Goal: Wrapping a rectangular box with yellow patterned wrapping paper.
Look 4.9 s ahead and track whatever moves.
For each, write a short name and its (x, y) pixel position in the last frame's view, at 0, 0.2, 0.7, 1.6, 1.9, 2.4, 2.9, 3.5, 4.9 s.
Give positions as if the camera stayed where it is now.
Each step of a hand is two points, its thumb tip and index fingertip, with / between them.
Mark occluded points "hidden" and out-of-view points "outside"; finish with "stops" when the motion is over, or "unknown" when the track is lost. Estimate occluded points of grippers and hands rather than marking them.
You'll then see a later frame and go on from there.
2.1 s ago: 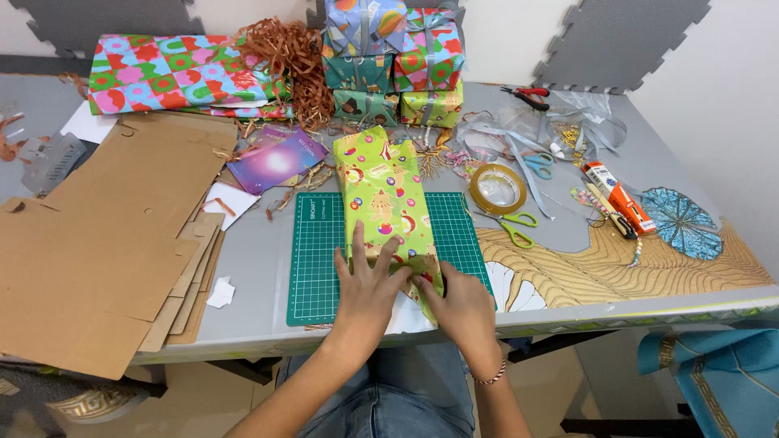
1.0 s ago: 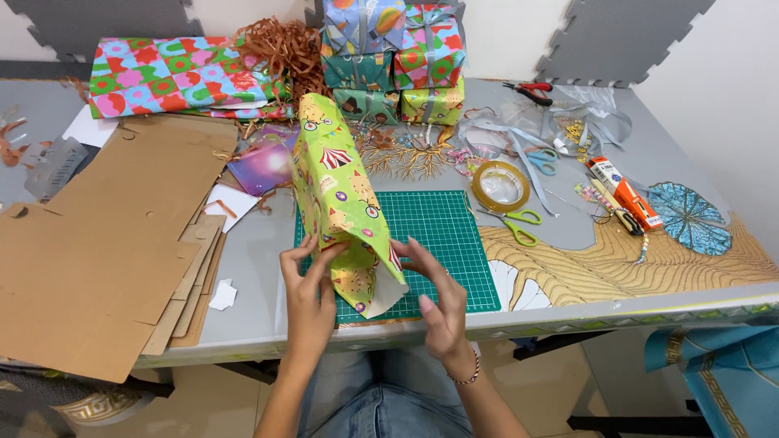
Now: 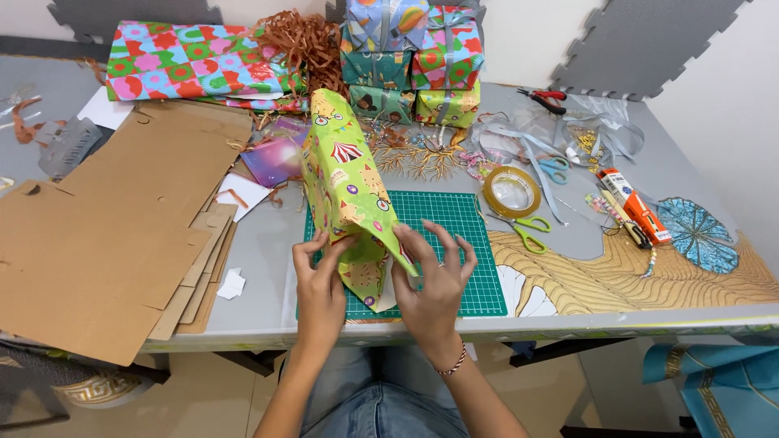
box in yellow-green patterned wrapping paper: (349, 183) (351, 181) (382, 203) stops
left hand: (329, 267)/(351, 239) (334, 264)/(354, 240) (376, 278)/(386, 255) (389, 285)/(399, 280) (397, 262)/(407, 240) (392, 257)/(398, 252) (414, 269)/(404, 262) (424, 260)/(413, 266) (413, 265)/(405, 267)
right hand: (397, 252)/(400, 229) (392, 274)/(401, 251) (427, 284)/(436, 292) (424, 271)/(434, 273) (423, 267)/(428, 270) (422, 273)/(430, 286) (413, 284)/(424, 295) (447, 265)/(430, 255) (426, 259)/(436, 250)

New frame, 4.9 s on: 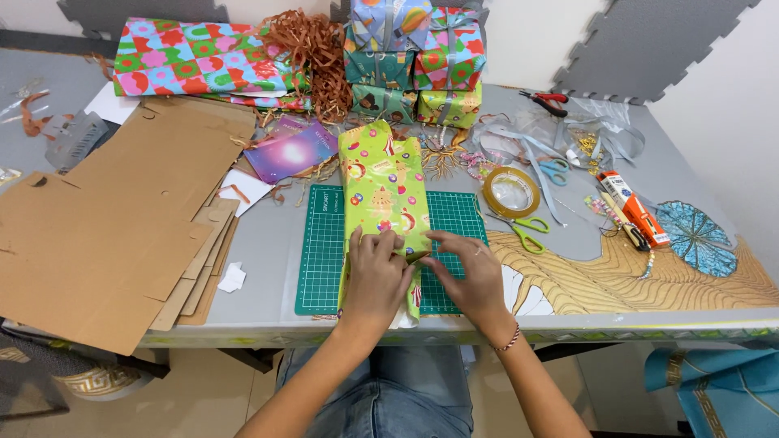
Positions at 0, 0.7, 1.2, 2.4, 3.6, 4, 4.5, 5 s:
box in yellow-green patterned wrapping paper: (385, 201) (359, 195) (355, 197) (363, 198) (385, 207) stops
left hand: (412, 264)/(403, 265) (365, 250)/(355, 252) (358, 252)/(350, 253) (376, 252)/(364, 254) (399, 271)/(396, 238) (383, 271)/(392, 234) (327, 249)/(309, 216) (341, 271)/(337, 248)
right hand: (425, 258)/(434, 249) (382, 261)/(388, 301) (389, 250)/(389, 285) (382, 265)/(392, 304) (410, 274)/(407, 244) (398, 272)/(388, 250) (397, 269)/(379, 268) (389, 277)/(379, 270)

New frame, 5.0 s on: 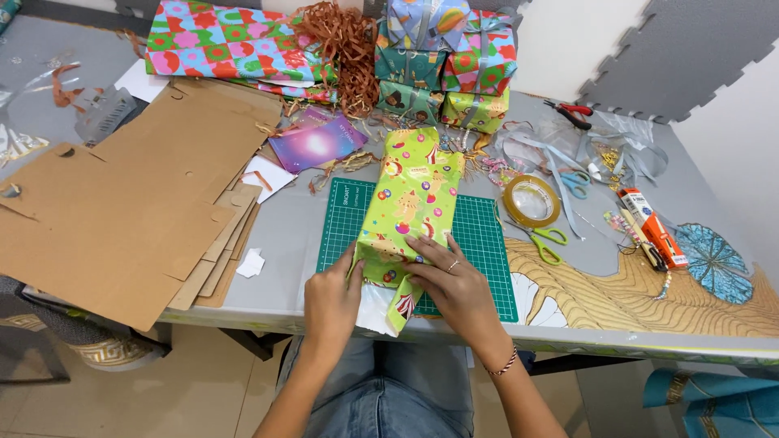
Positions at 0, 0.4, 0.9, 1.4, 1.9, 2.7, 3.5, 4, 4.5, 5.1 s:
left hand: (361, 265)/(358, 242) (357, 283)/(351, 284) (364, 284)/(355, 296) (381, 273)/(384, 283) (377, 275)/(387, 278) (355, 268)/(370, 256) (357, 256)/(345, 221) (375, 260)/(365, 252) (394, 302)/(358, 258) (401, 314)/(392, 326)
right hand: (410, 275)/(401, 268) (413, 278)/(408, 273) (410, 271)/(407, 271) (403, 280)/(407, 279) (409, 293)/(410, 293) (413, 292)/(405, 293) (412, 284)/(399, 276) (415, 281)/(406, 281) (415, 280)/(414, 275) (410, 275)/(408, 272)

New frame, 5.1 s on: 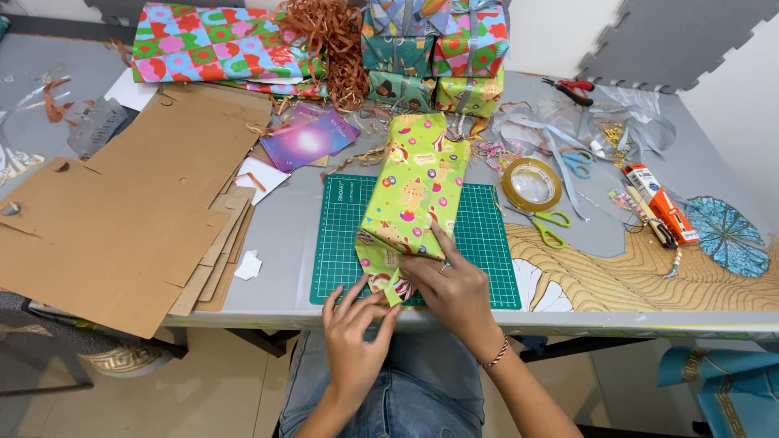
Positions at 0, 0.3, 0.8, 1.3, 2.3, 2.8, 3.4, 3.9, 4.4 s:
left hand: (399, 309)/(391, 322) (403, 302)/(372, 285) (401, 282)/(381, 270) (390, 267)/(379, 264) (400, 268)/(385, 263) (399, 261)/(379, 264) (382, 253)/(370, 267) (390, 253)/(376, 270) (408, 324)/(384, 291)
right hand: (406, 270)/(403, 266) (405, 266)/(402, 265) (412, 268)/(412, 259) (420, 262)/(423, 263) (414, 261)/(422, 241) (405, 262)/(414, 240) (408, 264)/(408, 266) (407, 259)/(407, 261) (409, 266)/(405, 265)

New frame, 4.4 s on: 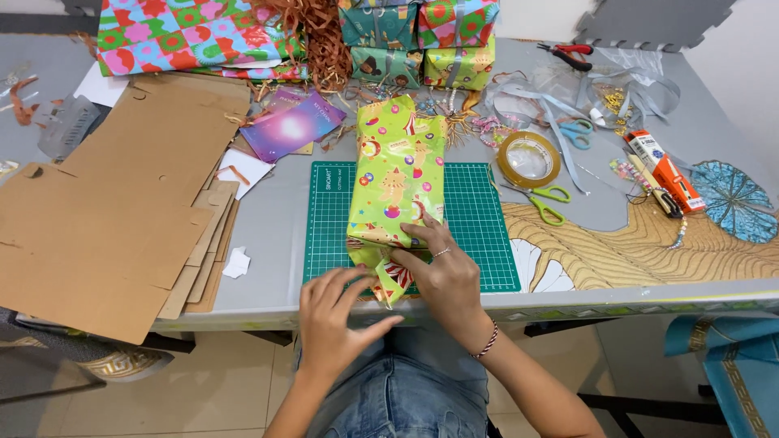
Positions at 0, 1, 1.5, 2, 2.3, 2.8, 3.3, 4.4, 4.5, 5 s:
left hand: (402, 313)/(374, 281) (392, 312)/(389, 309) (385, 311)/(391, 282) (392, 309)/(413, 288) (390, 309)/(414, 280) (400, 309)/(416, 275) (387, 310)/(400, 294) (377, 284)/(383, 278) (379, 283)/(384, 275) (376, 272)/(379, 255)
right hand: (400, 253)/(396, 253) (398, 253)/(398, 252) (398, 251)/(397, 253) (422, 251)/(408, 246) (413, 246)/(409, 234) (410, 244)/(413, 242) (407, 248)/(407, 252) (387, 285)/(394, 281) (392, 283)/(396, 280) (392, 267)/(393, 263)

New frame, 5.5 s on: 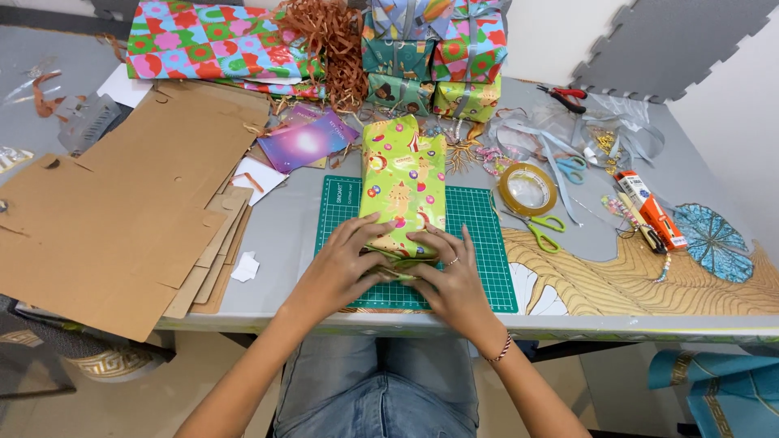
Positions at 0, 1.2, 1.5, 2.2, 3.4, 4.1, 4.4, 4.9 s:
box in yellow-green patterned wrapping paper: (403, 198) (437, 231) (433, 219) (423, 231) (412, 246) (415, 233) stops
left hand: (387, 276)/(384, 264) (425, 276)/(434, 263) (426, 281)/(435, 265) (442, 293)/(426, 271) (428, 300)/(354, 257) (393, 307)/(403, 273) (394, 294)/(407, 280) (400, 295)/(411, 287)
right hand: (401, 280)/(405, 275) (458, 270)/(458, 269) (481, 278)/(460, 286) (456, 288)/(451, 277) (449, 292)/(453, 290) (411, 309)/(433, 273) (409, 301)/(413, 279) (407, 310)/(410, 309)

